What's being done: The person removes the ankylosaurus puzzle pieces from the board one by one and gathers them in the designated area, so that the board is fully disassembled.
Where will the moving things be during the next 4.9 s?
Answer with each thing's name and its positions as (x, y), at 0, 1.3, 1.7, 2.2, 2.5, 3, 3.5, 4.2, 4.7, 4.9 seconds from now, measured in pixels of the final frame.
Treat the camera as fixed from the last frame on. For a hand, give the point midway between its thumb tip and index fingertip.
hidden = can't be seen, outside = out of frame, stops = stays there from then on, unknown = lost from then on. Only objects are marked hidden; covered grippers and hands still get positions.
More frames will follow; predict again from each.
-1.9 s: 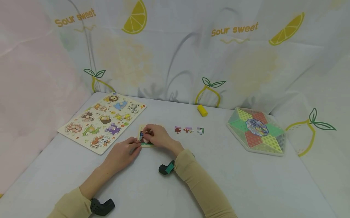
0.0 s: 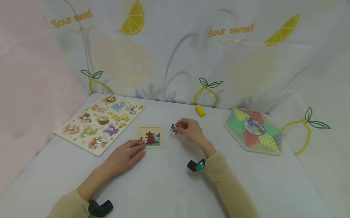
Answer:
blue and brown puzzle piece: (174, 128) (176, 138) stops
right hand: (172, 128) (175, 137) (174, 137) (174, 137) (174, 138) (174, 139) (167, 128) (145, 134) stops

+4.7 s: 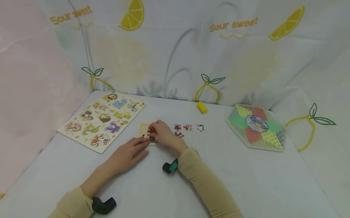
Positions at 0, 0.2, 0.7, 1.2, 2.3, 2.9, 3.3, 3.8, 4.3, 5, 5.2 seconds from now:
dark brown puzzle piece: (151, 134) (151, 134) (152, 134) (152, 134) (153, 132) (158, 126) (187, 128) (190, 136) stops
right hand: (146, 132) (146, 132) (147, 131) (147, 133) (148, 131) (154, 123) (184, 125) (188, 134) stops

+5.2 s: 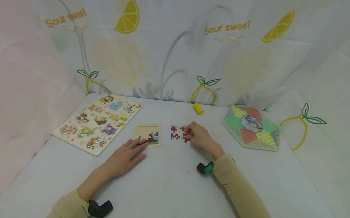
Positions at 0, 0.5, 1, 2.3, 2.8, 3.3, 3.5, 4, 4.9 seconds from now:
right hand: (183, 135) (184, 136) (184, 138) (182, 134) (157, 133) (148, 137) stops

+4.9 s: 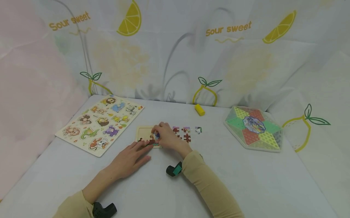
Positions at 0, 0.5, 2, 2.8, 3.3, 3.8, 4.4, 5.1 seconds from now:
purple, blue and brown puzzle piece: (157, 136) (157, 136) (156, 132) (191, 127) (199, 135) (198, 138) stops
right hand: (151, 138) (151, 138) (150, 134) (187, 126) (199, 134) (198, 137) stops

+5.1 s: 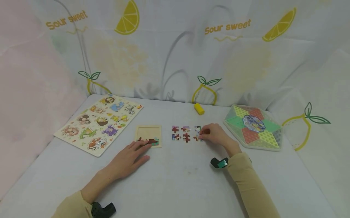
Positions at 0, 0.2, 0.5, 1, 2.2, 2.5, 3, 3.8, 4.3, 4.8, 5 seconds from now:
left hand: (147, 151) (147, 151) (141, 146) (134, 143) stops
right hand: (197, 137) (197, 138) (197, 138) (197, 137) (143, 137) (137, 140) (137, 140) (137, 139) (138, 138) stops

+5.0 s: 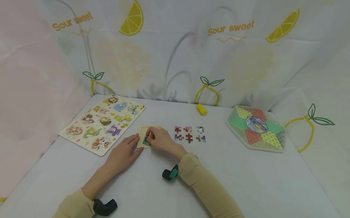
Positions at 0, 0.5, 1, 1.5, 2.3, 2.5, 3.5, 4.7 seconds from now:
green corner puzzle piece: (147, 141) (167, 135) (181, 140) (178, 146) stops
right hand: (143, 138) (164, 134) (178, 139) (175, 144) (174, 145) (174, 145) (176, 147) (177, 148)

